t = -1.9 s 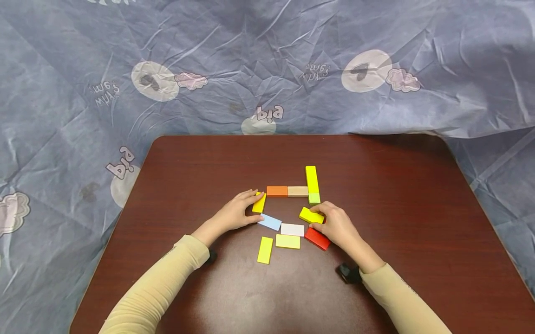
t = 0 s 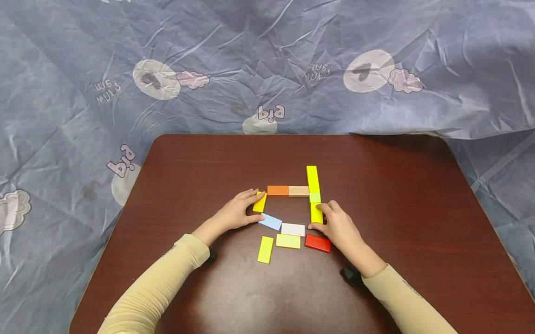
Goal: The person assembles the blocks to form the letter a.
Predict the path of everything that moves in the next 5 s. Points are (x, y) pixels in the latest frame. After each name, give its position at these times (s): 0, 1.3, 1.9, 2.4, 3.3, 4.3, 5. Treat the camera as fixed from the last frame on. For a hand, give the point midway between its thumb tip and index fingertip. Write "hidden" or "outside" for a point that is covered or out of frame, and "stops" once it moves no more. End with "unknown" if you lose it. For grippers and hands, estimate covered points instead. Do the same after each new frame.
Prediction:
small red square block: hidden (321, 216) (301, 216) (301, 218) (305, 222) (306, 223) hidden
right hand: (319, 219) (327, 220) (307, 218) (301, 215) (305, 217) (309, 222) (298, 229)

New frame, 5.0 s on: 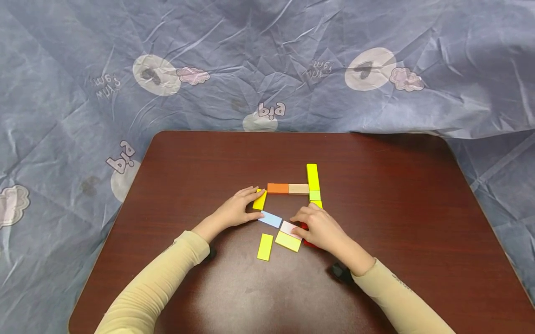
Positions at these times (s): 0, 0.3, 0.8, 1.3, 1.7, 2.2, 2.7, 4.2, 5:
red rectangular block: (308, 242) (308, 242) (308, 242) (308, 242) (308, 242) (308, 242) (308, 242) (325, 235) (323, 233)
right hand: (298, 227) (293, 232) (291, 232) (314, 222) (311, 225) (312, 225) (313, 226) (332, 241) (329, 237)

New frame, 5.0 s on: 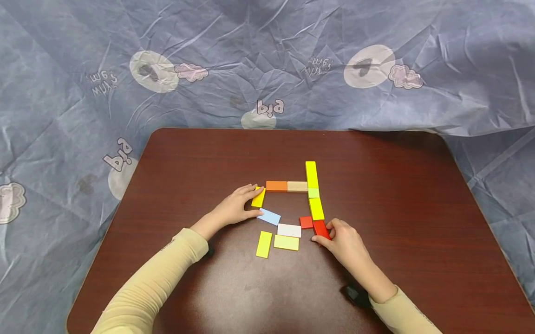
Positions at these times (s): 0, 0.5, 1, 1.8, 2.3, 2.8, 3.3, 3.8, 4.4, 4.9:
yellow rectangular block: (264, 244) (264, 244) (264, 244) (264, 244) (264, 244) (264, 244) (264, 244) (264, 244) (266, 244) (259, 190)
right hand: (328, 234) (313, 218) (308, 224) (325, 235) (326, 194) (316, 190) stops

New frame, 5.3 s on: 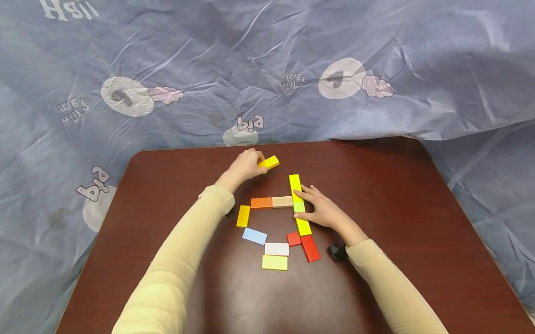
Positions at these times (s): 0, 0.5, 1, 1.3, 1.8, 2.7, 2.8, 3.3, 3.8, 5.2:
pale yellow rectangular block: (275, 263) (275, 263) (275, 263) (275, 263) (275, 263) (274, 260) (274, 260) (274, 260) (265, 241) (261, 172)
yellow rectangular block: (269, 163) (279, 170) stops
left hand: (270, 166) (283, 171) (286, 171) (287, 170) (279, 185) (272, 261) (273, 261) (272, 263) (263, 240) (263, 171)

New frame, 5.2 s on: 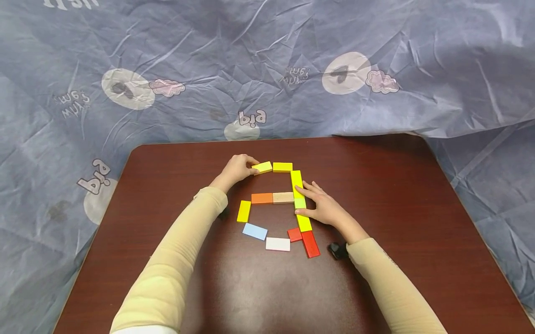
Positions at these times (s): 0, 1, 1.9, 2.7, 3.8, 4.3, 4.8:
left hand: (265, 167) (244, 183) (247, 210) (260, 231) (255, 233) (267, 234) (244, 204)

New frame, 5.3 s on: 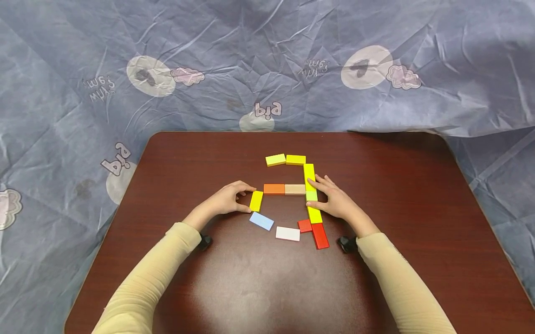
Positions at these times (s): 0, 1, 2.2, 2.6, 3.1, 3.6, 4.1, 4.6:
left hand: (259, 201) (260, 202) (259, 200) (265, 215) (268, 223) (268, 223) (269, 223) (293, 234)

